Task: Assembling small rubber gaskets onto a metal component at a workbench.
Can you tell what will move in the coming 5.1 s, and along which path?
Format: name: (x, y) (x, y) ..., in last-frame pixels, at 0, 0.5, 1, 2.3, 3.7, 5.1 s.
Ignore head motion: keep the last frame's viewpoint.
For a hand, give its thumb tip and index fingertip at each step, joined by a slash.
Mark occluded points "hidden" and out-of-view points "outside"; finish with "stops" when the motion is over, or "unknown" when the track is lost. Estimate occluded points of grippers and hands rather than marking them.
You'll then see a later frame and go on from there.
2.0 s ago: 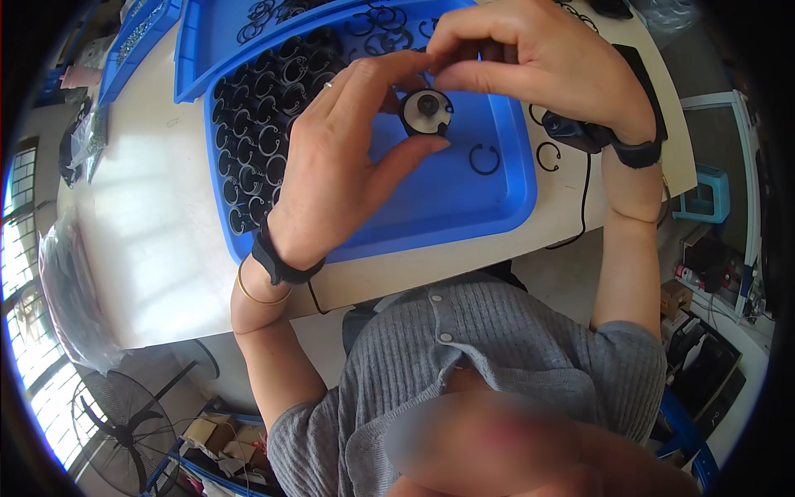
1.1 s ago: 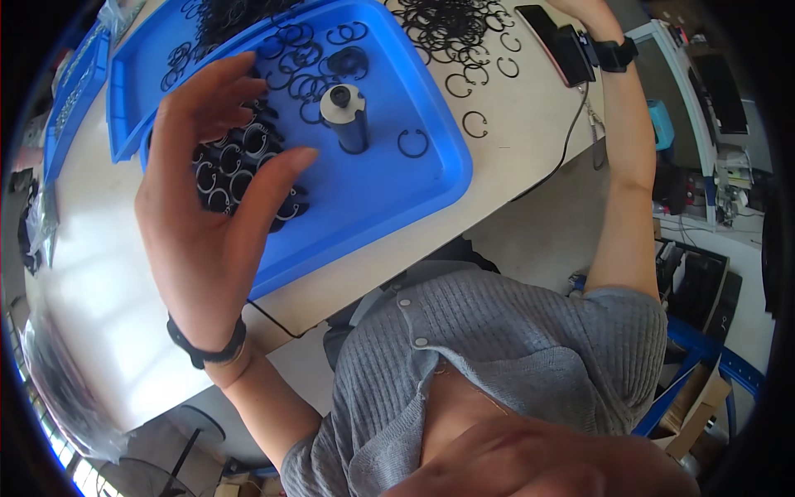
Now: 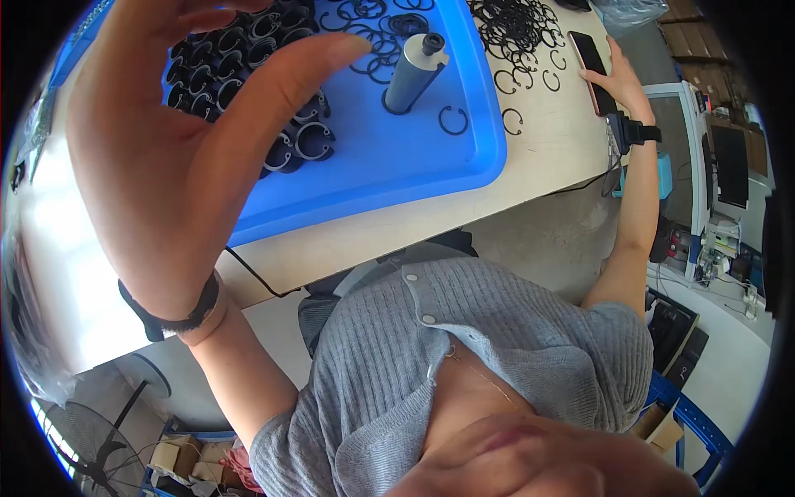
black retaining ring: (453, 121) (453, 121) (455, 129) (410, 36) (419, 34) hidden
left hand: (360, 50)/outside (279, 65)/outside (291, 84)/(290, 1) (377, 53)/(376, 8) (389, 75)/(394, 6) (390, 65)/outside
right hand: (581, 66)/(603, 34) (465, 133)/(447, 107) (458, 136)/(443, 114) (437, 11)/(428, 13) (431, 26)/(432, 32) (430, 18)/outside

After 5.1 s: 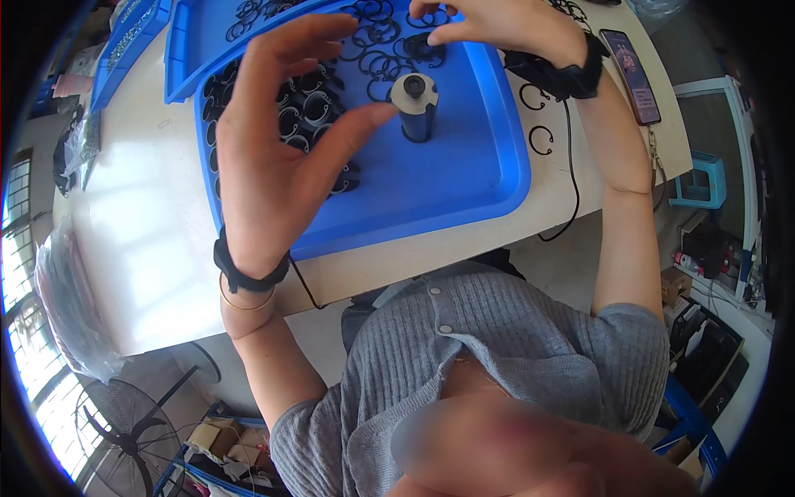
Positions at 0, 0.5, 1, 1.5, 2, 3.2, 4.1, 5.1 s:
left hand: (381, 111)/(346, 24) (373, 112)/(343, 37) (363, 108)/(344, 49) (353, 114)/(349, 64) (352, 117)/(341, 77) (355, 112)/(352, 73) (356, 90)/(350, 37) (397, 118)/(385, 42)
right hand: (439, 38)/(425, 12) (441, 55)/(426, 31) (445, 22)/outside (441, 30)/(434, 26) (449, 62)/(459, 49) (444, 18)/(439, 12) (413, 40)/(386, 13) (429, 26)/(418, 2)

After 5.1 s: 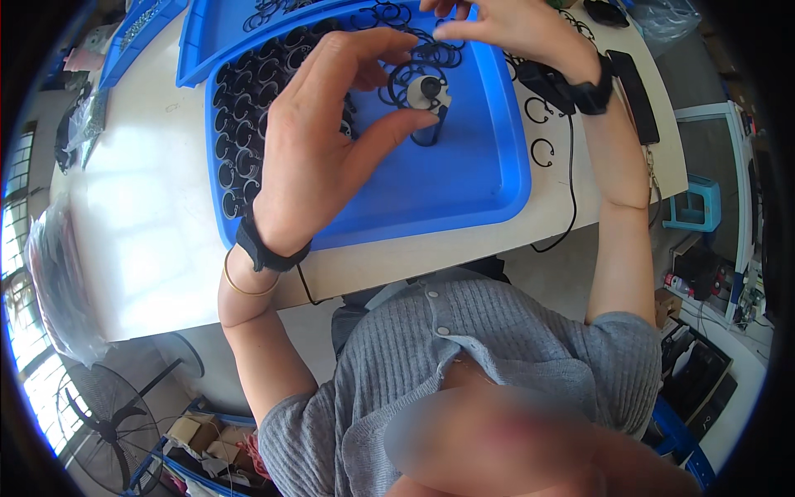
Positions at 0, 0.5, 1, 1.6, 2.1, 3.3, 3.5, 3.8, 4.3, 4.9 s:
black retaining ring: (416, 86) (427, 95) (427, 95) (425, 96) (419, 101) hidden hidden hidden hidden hidden
black retaining ring: hidden hidden hidden hidden hidden hidden hidden hidden (418, 23) (389, 39)
left hand: (410, 116)/(407, 42) (424, 125)/(424, 50) (423, 124)/(424, 52) (422, 122)/(426, 49) (420, 125)/(418, 45) (388, 85)/(374, 26) (381, 81)/(370, 23) (381, 82)/(370, 24) (373, 71)/(353, 20) (347, 58)/(341, 18)
right hand: (445, 33)/(436, 9) (451, 62)/(437, 41) (448, 63)/(435, 38) (449, 32)/(445, 28) (444, 31)/(451, 27) (451, 20)/(453, 18) (450, 3)/(447, 1) outside (429, 15)/outside (421, 42)/(416, 39)

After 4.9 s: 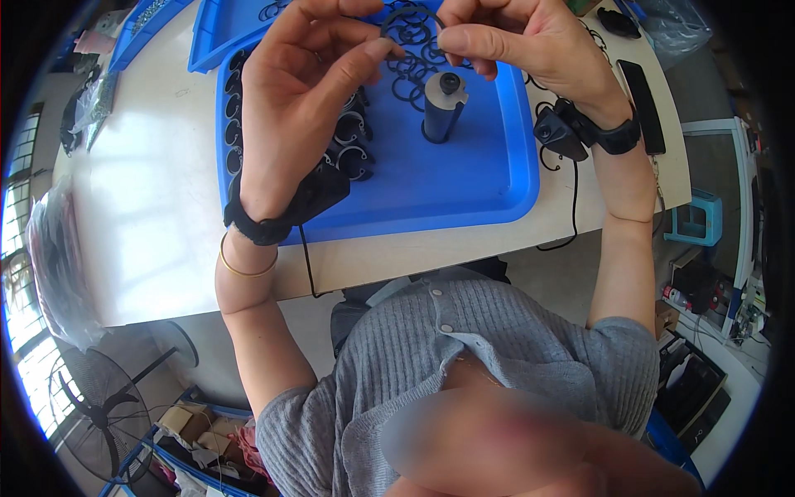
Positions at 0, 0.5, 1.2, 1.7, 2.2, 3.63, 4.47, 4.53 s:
black retaining ring: (412, 34) (419, 55) (443, 92) (444, 94) hidden hidden hidden hidden
left hand: (370, 49)/(366, 10) (413, 88)/(406, 13) (435, 123)/(444, 49) (429, 124)/(440, 52) (437, 123)/(437, 42) (410, 84)/(404, 32) (390, 60)/(390, 18) (386, 61)/(387, 22)
right hand: (445, 39)/(439, 36) (449, 24)/(446, 40) (473, 64)/(462, 44) (468, 38)/(472, 34) (470, 16)/(475, 12) outside (433, 36)/(420, 28) (428, 43)/(412, 33)

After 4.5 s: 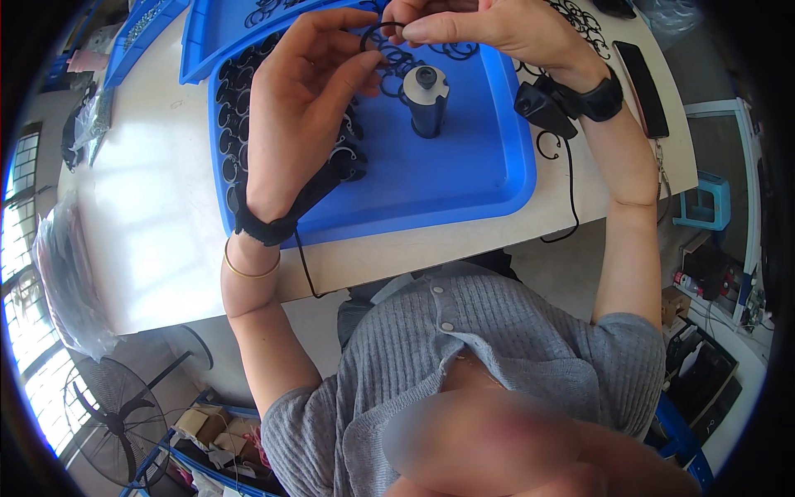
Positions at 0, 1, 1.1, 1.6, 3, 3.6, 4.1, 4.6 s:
black retaining ring: (385, 45) (373, 34) (373, 32) (364, 27) (380, 40) (428, 84) stops
left hand: (366, 59)/(365, 20) (355, 48)/(347, 14) (355, 49)/(347, 14) (343, 44)/(338, 12) (358, 50)/(354, 35) (420, 113)/(414, 27) (412, 110)/(419, 26) (412, 109)/(424, 29)
right hand: (408, 37)/(392, 28) (401, 62)/(402, 57) (402, 59)/(402, 55) outside (396, 38)/(405, 23) outside outside outside

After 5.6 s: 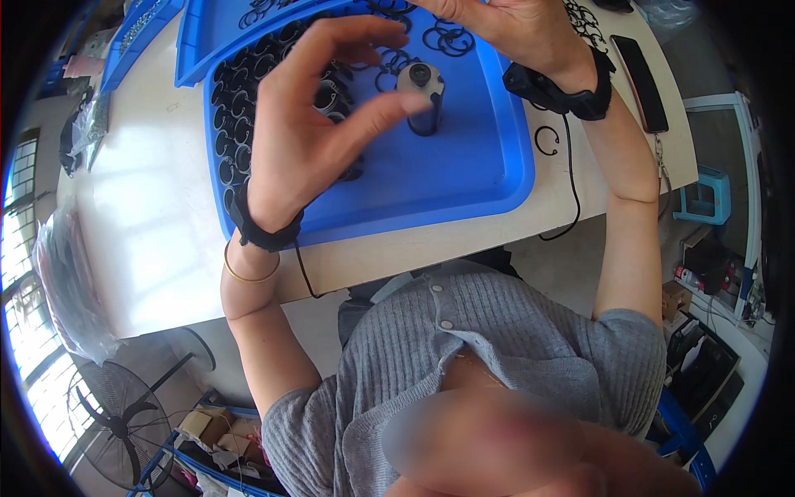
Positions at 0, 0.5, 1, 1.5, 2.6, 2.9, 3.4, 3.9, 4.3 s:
black retaining ring: hidden (372, 18) (359, 16) (358, 20) (359, 37) (372, 36) (416, 78) (420, 85) (420, 85)
left hand: (397, 95)/(388, 28) (346, 52)/(335, 11) (325, 45)/(328, 19) (300, 39)/(338, 31) (290, 40)/(327, 36) (315, 48)/(336, 42) (405, 108)/(403, 49) (407, 111)/(414, 48) (407, 112)/(416, 48)
right hand: outside outside/(384, 2) (414, 18)/(387, 11) (413, 30)/(375, 12) (401, 24)/(386, 10) (404, 22)/(391, 10) outside (404, 6)/outside (402, 20)/(389, 9)

